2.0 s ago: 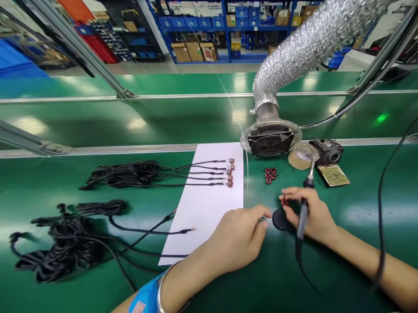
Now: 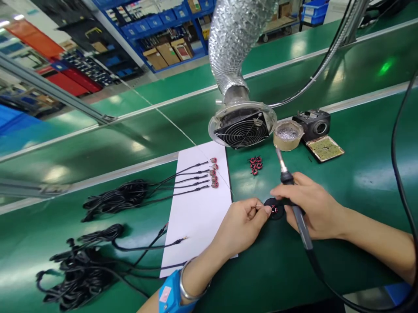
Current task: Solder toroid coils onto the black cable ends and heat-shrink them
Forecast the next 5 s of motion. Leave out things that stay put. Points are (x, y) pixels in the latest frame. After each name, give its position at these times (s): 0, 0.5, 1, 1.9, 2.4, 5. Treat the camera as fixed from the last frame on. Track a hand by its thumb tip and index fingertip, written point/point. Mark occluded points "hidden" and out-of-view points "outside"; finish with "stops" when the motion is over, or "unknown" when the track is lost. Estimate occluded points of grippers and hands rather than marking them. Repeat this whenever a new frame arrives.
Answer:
soldering iron: (298, 216) (303, 217) (297, 225) (297, 215) (296, 217) hidden
red toroid coil: (274, 210) (275, 209) (275, 209) (275, 209) (277, 208) (253, 241)
bundled black cable: (103, 236) (103, 236) (103, 236) (103, 236) (103, 236) (201, 217)
left hand: (272, 206)/(262, 221) (276, 211)/(266, 226) (273, 215)/(272, 224) (265, 207)/(263, 212) (270, 206)/(268, 211) (137, 259)/(140, 260)
right hand: (288, 206)/(271, 199) (292, 207)/(279, 201) (284, 218)/(272, 213) (281, 204)/(272, 198) (282, 204)/(272, 201) unknown

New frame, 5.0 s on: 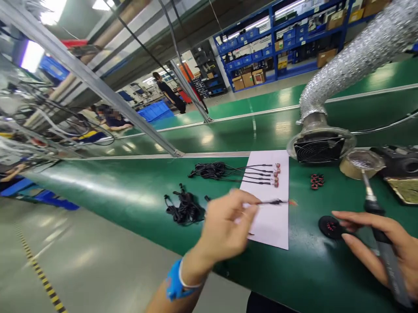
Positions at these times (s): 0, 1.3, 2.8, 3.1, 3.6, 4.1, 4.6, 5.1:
soldering iron: hidden (365, 239) (364, 249) (363, 248) (371, 239) (369, 251) (371, 250) (368, 269)
bundled black cable: (268, 203) (230, 239) (233, 238) (236, 239) (230, 234) stops
left hand: (247, 204)/(249, 205) (319, 228)/(318, 233) (334, 236)/(316, 237) (331, 230)/(317, 232) (334, 237)/(321, 244) (327, 243)/(318, 249) (326, 245)/(322, 251) (330, 238)/(325, 248)

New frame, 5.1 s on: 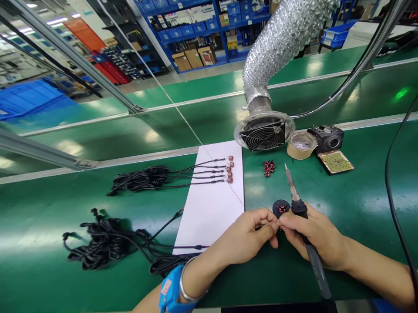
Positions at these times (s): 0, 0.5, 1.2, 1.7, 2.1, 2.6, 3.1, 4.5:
soldering iron: (309, 245) (360, 231) (345, 228) (340, 226) (339, 226) (338, 237) (340, 237) (303, 225)
bundled black cable: (168, 264) (260, 202) (270, 209) (270, 211) (270, 211) (270, 211) (271, 210) (266, 213)
left hand: (281, 225)/(278, 234) (265, 204)/(264, 208) (273, 208)/(273, 215) (274, 208)/(273, 216) unknown
right hand: (289, 230)/(276, 222) (324, 208)/(326, 193) (322, 222)/(311, 215) (320, 221)/(309, 213) (318, 222)/(308, 213) (318, 230)/(302, 220) (322, 233)/(306, 221) (287, 213)/(275, 204)

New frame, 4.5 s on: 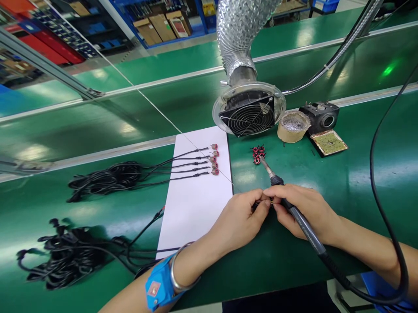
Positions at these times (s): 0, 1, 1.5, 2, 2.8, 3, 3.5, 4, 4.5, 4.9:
soldering iron: (297, 216) (356, 239) (352, 236) (349, 242) (353, 248) (355, 244) (310, 207) (303, 218) (303, 224) (324, 215)
bundled black cable: (257, 203) (257, 206) (256, 206) (257, 207) (257, 207) (257, 207) (265, 200) (148, 272) (257, 206) (146, 275)
right hand: (280, 203)/(266, 195) (328, 228)/(316, 208) (327, 228)/(312, 219) (326, 235)/(308, 225) (330, 239)/(313, 226) (328, 232)/(314, 218) (284, 197)/(277, 194) (282, 201)/(269, 202) (283, 206)/(270, 208) (299, 198)/(286, 193)

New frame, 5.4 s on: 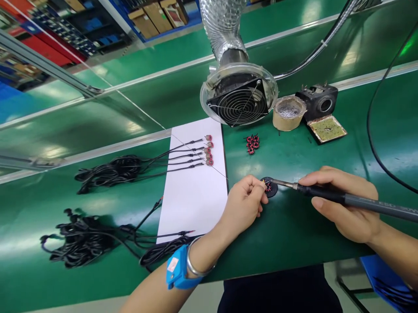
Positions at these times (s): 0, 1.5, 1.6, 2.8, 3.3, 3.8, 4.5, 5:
soldering iron: (340, 198) (343, 203) (345, 201) (299, 196) (309, 190) (310, 196) (312, 202) (313, 194)
red toroid coil: (268, 186) (268, 186) (268, 186) (276, 190) (281, 200) (282, 203) (287, 204) (288, 207)
left hand: (266, 185)/(264, 193) (266, 186)/(264, 194) (266, 186)/(264, 195) (266, 203)/(266, 194) (269, 204)/(274, 201) (269, 208)/(276, 208) (269, 210)/(272, 211) (268, 211)/(272, 213)
right hand: (314, 194)/(303, 188) (319, 197)/(307, 192) (320, 195)/(308, 190) (277, 193)/(274, 186) (283, 201)/(278, 185) (287, 201)/(279, 193) (294, 210)/(271, 192) (291, 216)/(277, 190)

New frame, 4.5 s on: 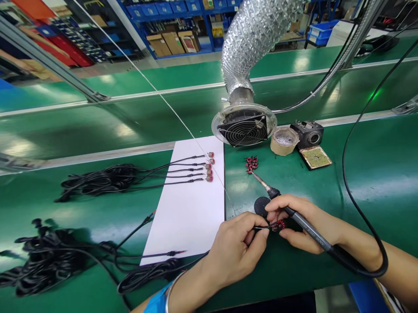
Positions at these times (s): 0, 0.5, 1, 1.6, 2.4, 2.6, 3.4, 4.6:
right hand: (287, 231)/(268, 212) (285, 236)/(273, 210) (283, 235)/(270, 209) (280, 225)/(270, 208) (279, 229)/(267, 213) (281, 231)/(266, 215) (277, 222)/(271, 209) (278, 222)/(270, 207)

